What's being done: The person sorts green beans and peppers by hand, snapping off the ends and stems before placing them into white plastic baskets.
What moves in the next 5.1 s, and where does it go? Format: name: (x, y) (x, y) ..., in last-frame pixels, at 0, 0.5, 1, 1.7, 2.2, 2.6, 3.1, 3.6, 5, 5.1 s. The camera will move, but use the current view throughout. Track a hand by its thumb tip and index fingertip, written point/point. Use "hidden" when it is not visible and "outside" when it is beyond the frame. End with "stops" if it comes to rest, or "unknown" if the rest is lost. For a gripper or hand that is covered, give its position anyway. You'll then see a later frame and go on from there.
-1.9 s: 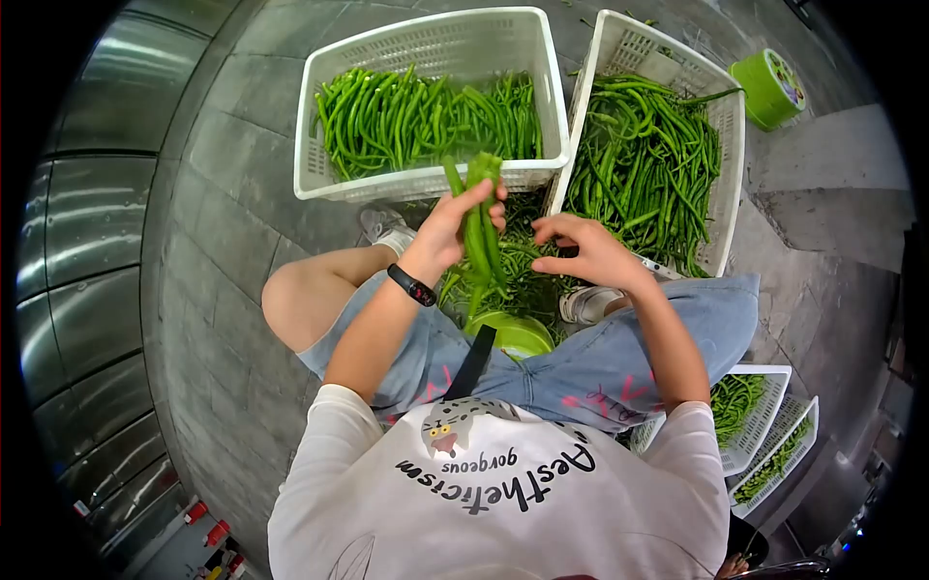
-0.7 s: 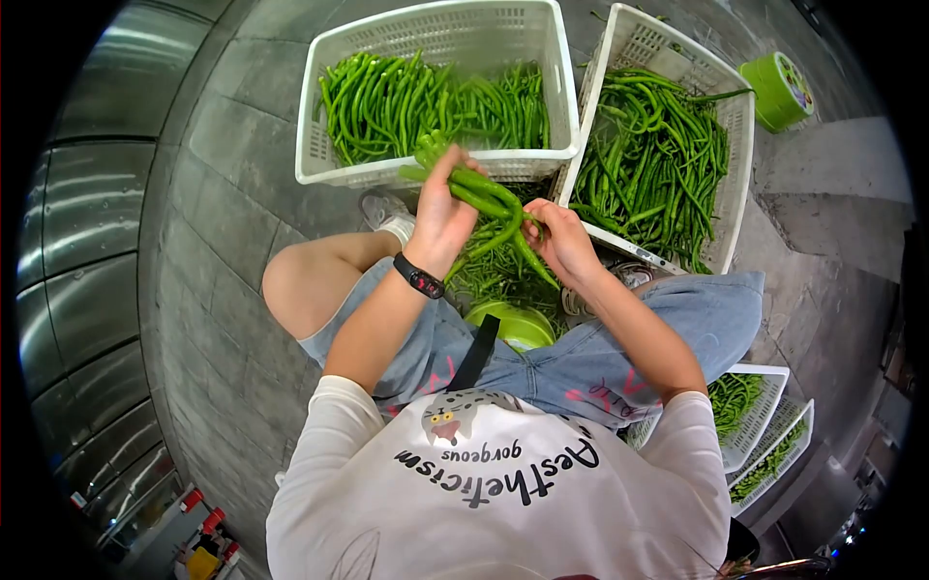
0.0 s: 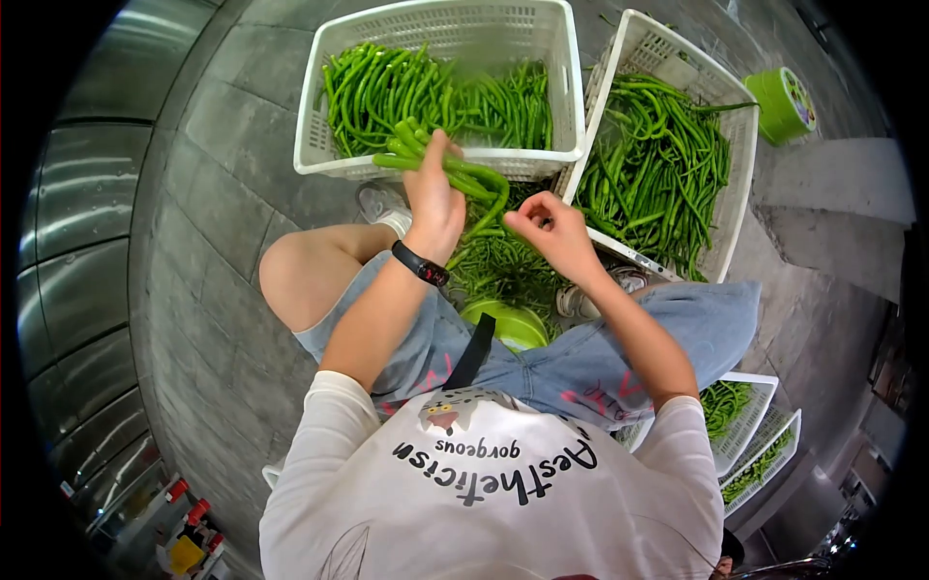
bunch of long green peppers: (450, 171) (456, 159) (470, 161) (459, 154) (432, 165) (554, 230) (477, 21) hidden hidden hidden
left hand: (439, 135)/(435, 137) (449, 125)/(443, 129) (460, 126)/(454, 130) (426, 109)/(431, 121) (435, 138)/(444, 106) (554, 254)/(558, 211) (477, 196)/(463, 141) (490, 223)/(495, 187) (519, 239)/(535, 210) (515, 238)/(531, 207)
right hand: (507, 219)/(527, 221) (522, 217)/(535, 217) (504, 228)/(532, 223) (636, 171)/(623, 173) (574, 224)/(579, 204) (530, 216)/(518, 202) (459, 17)/(471, 9) (560, 78)/(557, 64) (639, 177)/(647, 182) (648, 168)/(649, 170)

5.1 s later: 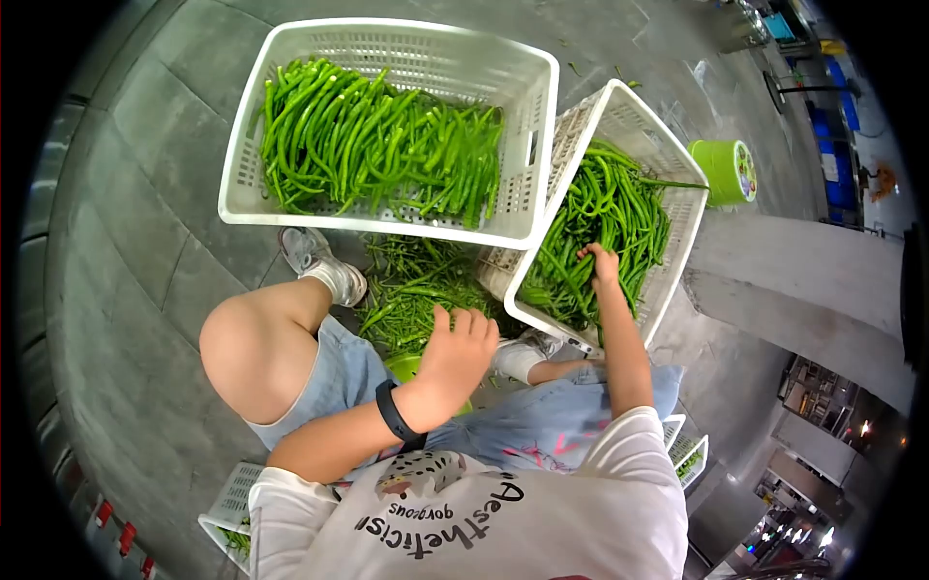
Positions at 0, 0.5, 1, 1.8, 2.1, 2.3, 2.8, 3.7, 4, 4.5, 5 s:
bunch of long green peppers: hidden (706, 283) (511, 383) (516, 366) (513, 366) (514, 372) (514, 370) (507, 393) (510, 397) (504, 399) (499, 394)
left hand: (470, 350)/(488, 318) (500, 367)/(507, 340) (549, 320)/(564, 324) (548, 344)/(549, 329) (551, 368)/(552, 347) (549, 371)/(551, 352) (548, 370)/(549, 346) (541, 393)/(542, 371) (533, 424)/(551, 377) (551, 406)/(560, 376) (532, 391)/(539, 368)
right hand: (590, 245)/(589, 246) (699, 273)/(709, 271) (502, 395)/(501, 401) (555, 356)/(566, 342) (575, 349)/(567, 348) (584, 345)/(563, 351) (576, 352)/(571, 350) (565, 382)/(562, 362) (574, 358)/(567, 356) (558, 360)/(549, 360) (557, 363)/(553, 377)

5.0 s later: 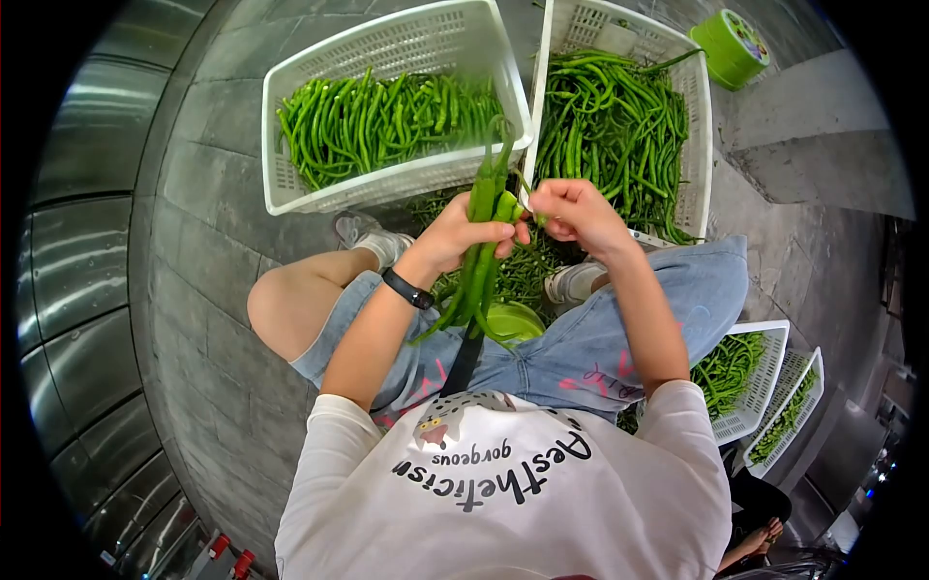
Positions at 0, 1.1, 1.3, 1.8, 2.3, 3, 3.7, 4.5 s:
bunch of long green peppers: (483, 244) (485, 269) (490, 269) (470, 246) (477, 234) (447, 229) (451, 226) (401, 198)
left hand: (512, 229)/(521, 212) (504, 291)/(526, 272) (511, 297)/(532, 277) (507, 233)/(505, 211) (510, 231)/(492, 189) (480, 217)/(477, 191) (483, 224)/(483, 191) (359, 154)/(359, 163)
right hand: (533, 197)/(541, 218) (523, 228)/(516, 227) (519, 218)/(510, 222) (532, 244)/(548, 234) (536, 183)/(543, 226) (507, 219)/(525, 202) (530, 210)/(536, 221) (520, 248)/(518, 238)

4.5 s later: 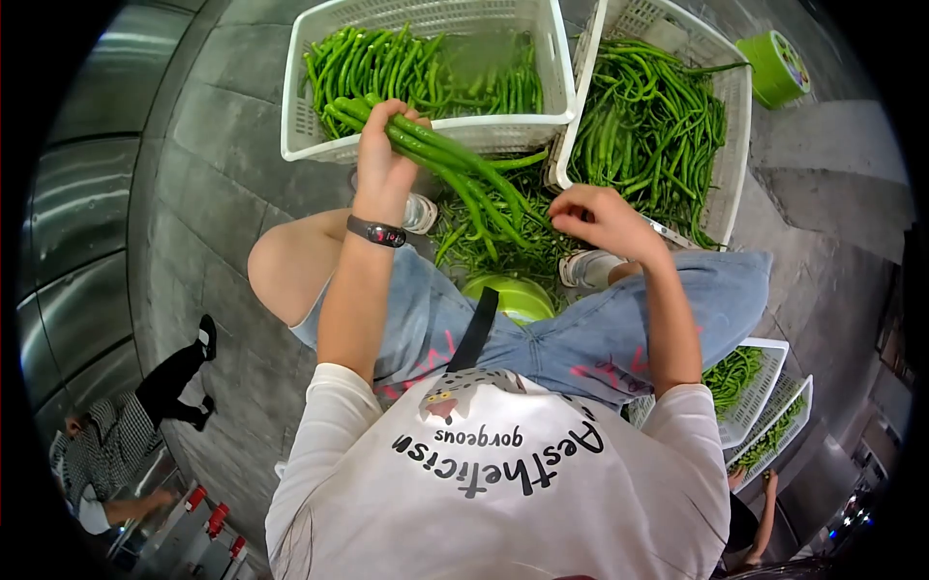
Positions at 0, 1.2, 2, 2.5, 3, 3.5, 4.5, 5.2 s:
bunch of long green peppers: (438, 154) (428, 154) (449, 155) (448, 157) (415, 139) (421, 139) (433, 163) (420, 152)
left hand: (399, 101)/(397, 110) (378, 110)/(384, 97) (455, 128)/(436, 118) (434, 124)/(434, 126) (361, 110)/(364, 116) (367, 111)/(370, 117) (391, 110)/(392, 102) (378, 109)/(374, 96)
right hand: (559, 224)/(557, 214) (548, 243)/(537, 239) (507, 217)/(504, 215) (510, 206)/(498, 212) (553, 255)/(549, 225) (514, 218)/(512, 221) (533, 232)/(543, 223) (533, 208)/(533, 225)

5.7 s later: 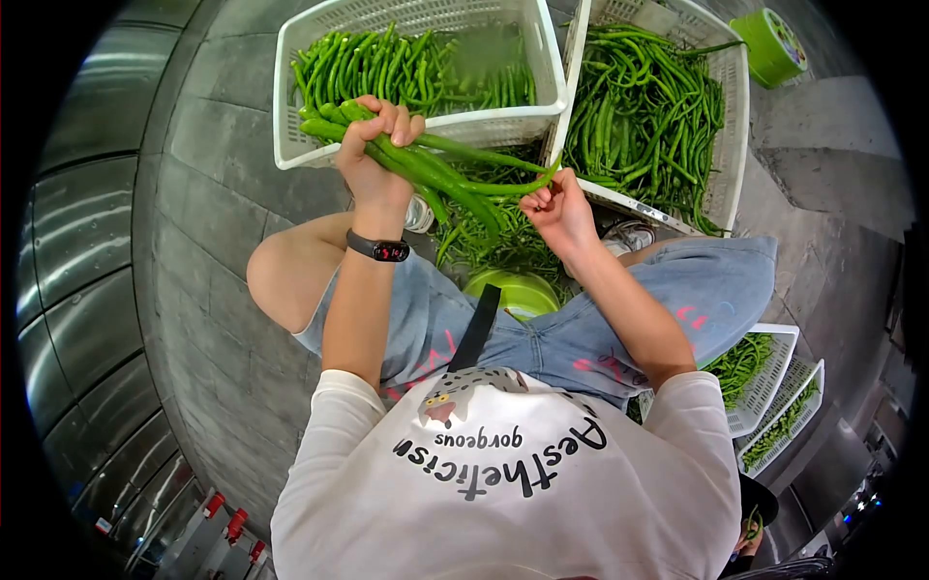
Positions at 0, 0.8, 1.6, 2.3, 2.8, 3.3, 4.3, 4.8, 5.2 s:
bunch of long green peppers: (412, 159) (409, 155) (443, 50) hidden hidden hidden hidden hidden hidden
bunch of long green peppers: hidden hidden hidden hidden hidden hidden (693, 102) (541, 152) (512, 152)
left hand: (376, 120)/(371, 108) (384, 116)/(384, 103) (412, 174)/(383, 123) (493, 228)/(500, 200) (508, 238)/(517, 196) (507, 227)/(512, 196) (530, 145)/(528, 114) (562, 202)/(559, 166) (540, 183)/(547, 150)
right hand: (551, 171)/(551, 184) (551, 188)/(561, 138) (445, 38)/(413, 26) (640, 90)/(632, 78) (596, 137)/(585, 130) (611, 138)/(602, 136) (682, 84)/(673, 63) (539, 138)/(559, 112) (541, 150)/(550, 156)

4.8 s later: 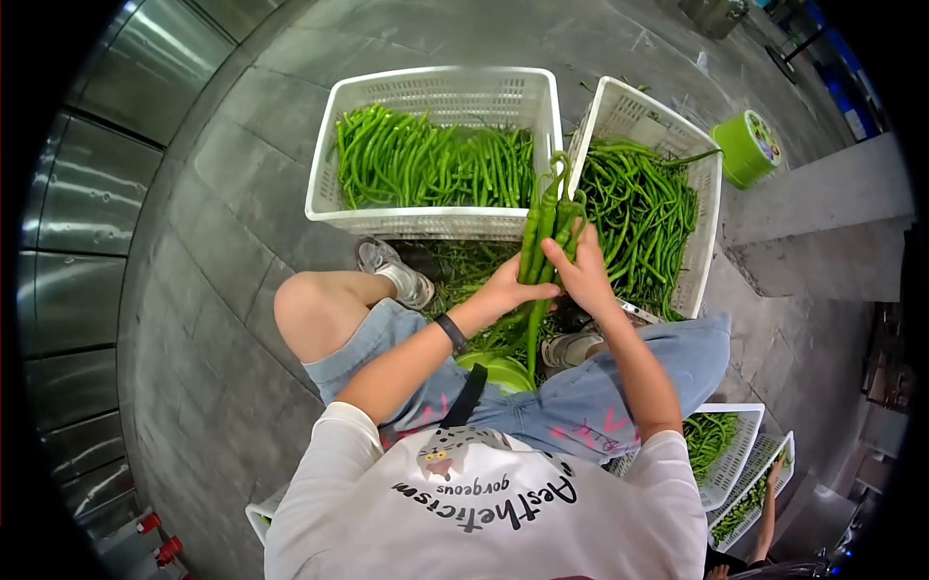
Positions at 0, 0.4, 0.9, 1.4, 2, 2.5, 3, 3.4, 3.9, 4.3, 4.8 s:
bunch of long green peppers: (544, 249) (523, 247) (519, 251) (517, 262) (514, 278) (511, 281) (501, 270) (509, 272) (500, 268) (503, 269) (518, 280)
left hand: (556, 289)/(556, 261) (542, 273)/(548, 248) (541, 282)/(545, 253) (526, 292)/(531, 249) (516, 321)/(534, 270) (518, 307)/(524, 270) (510, 299)/(521, 262) (513, 304)/(527, 270) (515, 297)/(525, 264) (513, 300)/(524, 268) (516, 322)/(531, 293)
right hand: (545, 238)/(562, 220) (546, 248)/(552, 252) (560, 245)/(553, 254) (537, 278)/(549, 282) (524, 300)/(533, 322) (528, 300)/(526, 311) (526, 317)/(528, 291) (535, 269)/(537, 283) (552, 266)/(546, 284) (543, 320)/(539, 291) (583, 240)/(569, 258)

